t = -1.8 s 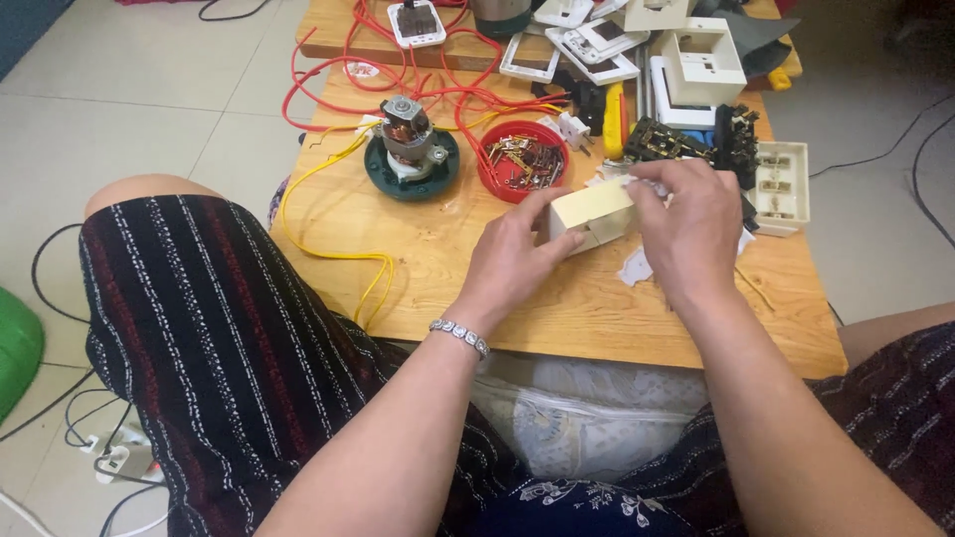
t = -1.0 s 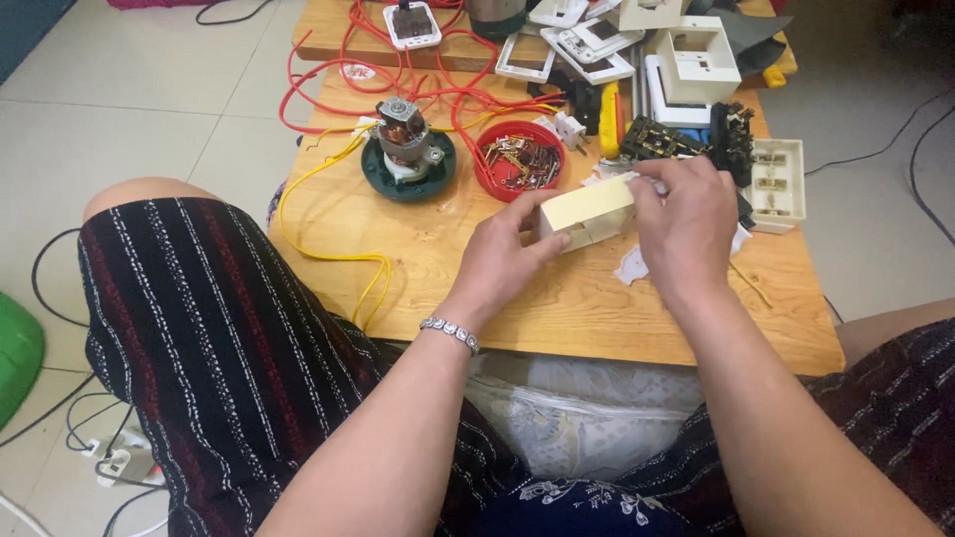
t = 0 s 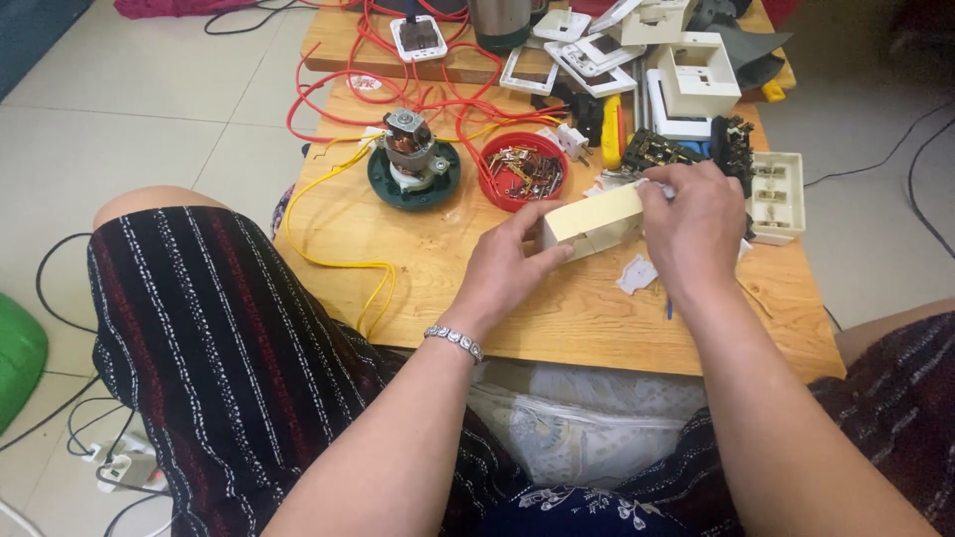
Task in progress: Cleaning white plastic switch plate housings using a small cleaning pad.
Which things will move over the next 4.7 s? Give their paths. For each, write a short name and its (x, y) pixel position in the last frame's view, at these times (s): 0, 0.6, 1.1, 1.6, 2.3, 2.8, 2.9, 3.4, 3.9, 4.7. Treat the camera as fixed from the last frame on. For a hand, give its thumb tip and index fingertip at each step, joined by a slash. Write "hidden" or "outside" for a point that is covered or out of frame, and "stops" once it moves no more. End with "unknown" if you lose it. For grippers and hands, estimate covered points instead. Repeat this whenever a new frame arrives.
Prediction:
small white cleaning pad: (660, 188) (608, 206) (562, 222) (653, 191) (583, 209) (625, 198) (598, 208) (633, 189) (658, 185) (569, 218)
right hand: (645, 191)/(647, 180) (592, 205)/(590, 197) (552, 227)/(547, 213) (635, 197)/(641, 186) (571, 208)/(572, 201) (608, 197)/(609, 192) (579, 209)/(579, 203) (619, 187)/(620, 184) (642, 187)/(646, 173) (555, 216)/(556, 208)

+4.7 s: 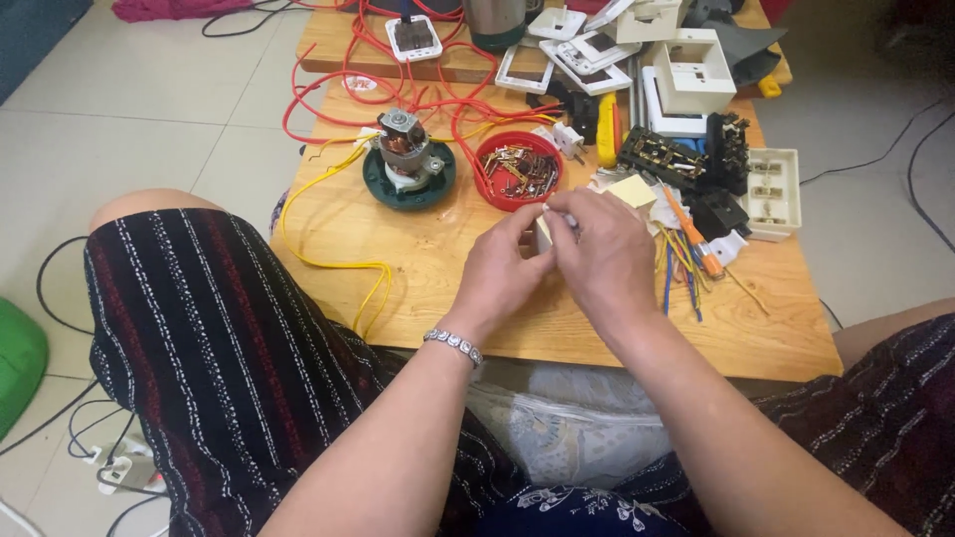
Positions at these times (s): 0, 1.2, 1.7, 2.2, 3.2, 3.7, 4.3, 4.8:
small white cleaning pad: (563, 218) (636, 186) (619, 199) (622, 195) (568, 220) (646, 185) (569, 220) (635, 188)
right hand: (549, 216)/(549, 208) (618, 195)/(625, 174) (602, 201)/(604, 194) (604, 194)/(611, 191) (548, 220)/(552, 212) (626, 186)/(632, 182) (547, 216)/(554, 212) (618, 184)/(623, 181)

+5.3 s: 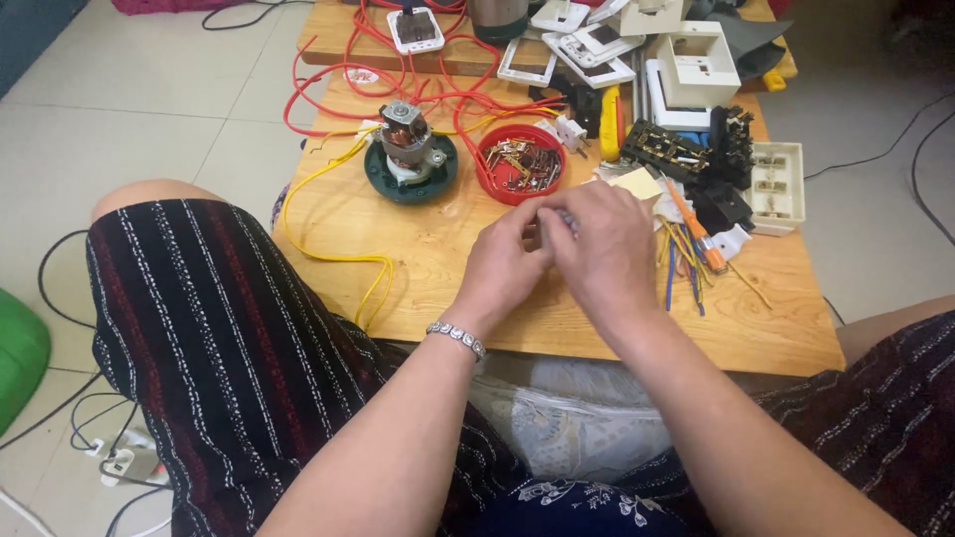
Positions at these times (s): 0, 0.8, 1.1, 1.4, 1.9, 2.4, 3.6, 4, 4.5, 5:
cream plastic switch box housing: (601, 206) (590, 219) (597, 200) (587, 208) (594, 195) (588, 205) (553, 242) (533, 246) (562, 241) (557, 242)
small white cleaning pad: (564, 218) (644, 196) (573, 232) (630, 208) (568, 233) (657, 187) (594, 220) (554, 231) (623, 208) (600, 204)
left hand: (561, 239)/(557, 204) (571, 250)/(557, 205) (559, 235)/(557, 204) (563, 245)/(553, 202) (562, 237)/(554, 193) (565, 240)/(553, 196) (553, 263)/(541, 221) (548, 257)/(538, 203) (559, 262)/(536, 195) (556, 261)/(539, 196)
right hand: (541, 216)/(544, 207) (624, 192)/(626, 188) (549, 226)/(550, 219) (604, 199)/(610, 199) (543, 223)/(545, 217) (635, 179)/(638, 177) (567, 217)/(572, 212) (533, 227)/(531, 223) (599, 200)/(602, 199) (583, 206)/(577, 191)

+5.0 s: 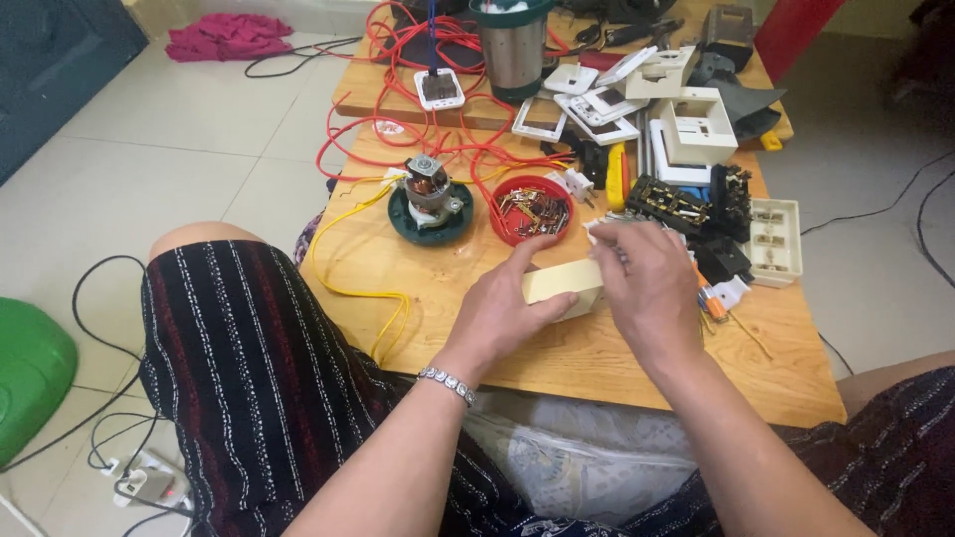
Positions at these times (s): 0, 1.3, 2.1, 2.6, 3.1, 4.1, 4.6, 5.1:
cream plastic switch box housing: (570, 285) (553, 288) (565, 278) (573, 271) (579, 259) (572, 263) (583, 260) (577, 270)
small white cleaning pad: (612, 251) (569, 271) (592, 257) (571, 252) (602, 241) (589, 250) (616, 247) (589, 242)
left hand: (570, 303)/(553, 241) (574, 302)/(548, 223) (569, 302)/(557, 263) (592, 288)/(574, 239) (594, 285)/(573, 231) (588, 281)/(572, 231) (590, 287)/(574, 232) (591, 286)/(578, 236)
right hand: (595, 252)/(590, 239) (561, 279)/(561, 262) (581, 262)/(586, 244) (563, 256)/(558, 236) (587, 244)/(589, 228) (572, 255)/(573, 239) (598, 251)/(599, 240) (573, 250)/(576, 240)

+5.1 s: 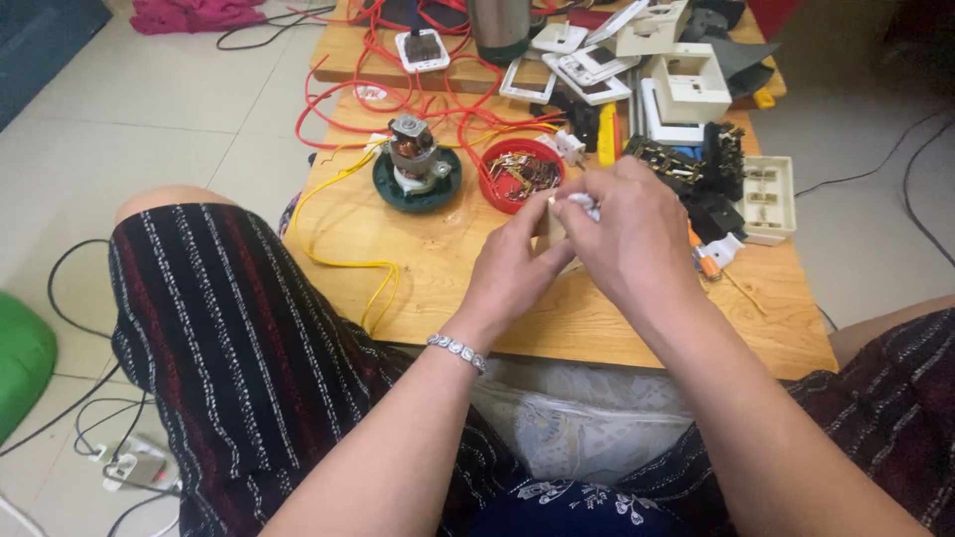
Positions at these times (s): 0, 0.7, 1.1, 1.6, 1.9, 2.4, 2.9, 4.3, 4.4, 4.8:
small white cleaning pad: (580, 203) (582, 211) (573, 191) (579, 209) (576, 196) (573, 192) (582, 217) (626, 195) (627, 192) (578, 215)
right hand: (564, 212)/(568, 202) (567, 218)/(567, 212) (561, 199)/(563, 194) (566, 217)/(566, 212) (562, 206)/(565, 200) (559, 198)/(561, 194) (569, 226)/(569, 222) (620, 208)/(620, 178) (626, 202)/(625, 177) (558, 217)/(558, 201)

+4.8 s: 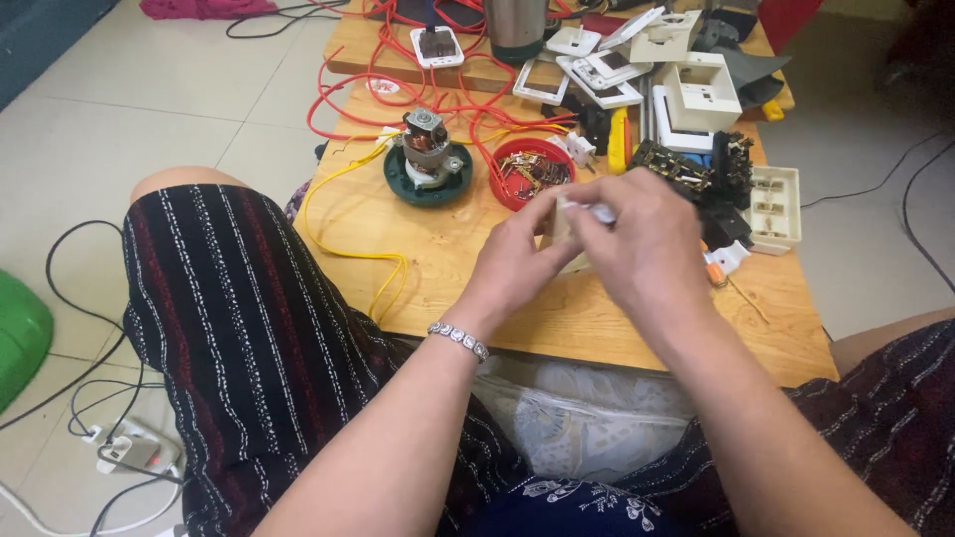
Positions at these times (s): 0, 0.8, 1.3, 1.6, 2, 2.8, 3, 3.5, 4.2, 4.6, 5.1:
cream plastic switch box housing: (573, 231) (573, 227) (593, 221) (594, 221) (594, 224) (600, 225) (600, 230) (595, 236) (588, 240) stops
small white cleaning pad: (591, 210) (582, 184) (662, 194) (652, 174) (647, 187) (648, 184) (652, 185) (656, 193) (599, 218) (615, 216) (633, 221)
left hand: (585, 236)/(578, 189) (580, 247)/(570, 192) (585, 243)/(575, 187) (588, 241)/(576, 187) (585, 244)/(573, 192) (590, 247)/(579, 189) (592, 253)/(587, 193) (586, 249)/(585, 170) (585, 257)/(574, 211) (576, 270)/(568, 237) (571, 270)/(563, 236)
right hand: (571, 211)/(571, 196) (571, 191)/(571, 181) (649, 197)/(649, 189) (634, 179)/(639, 165) (641, 206)/(637, 172) (631, 188)/(641, 179) (628, 190)/(642, 182) (632, 183)/(640, 193) (599, 203)/(604, 201) (593, 216)/(606, 210) (615, 225)/(611, 218)

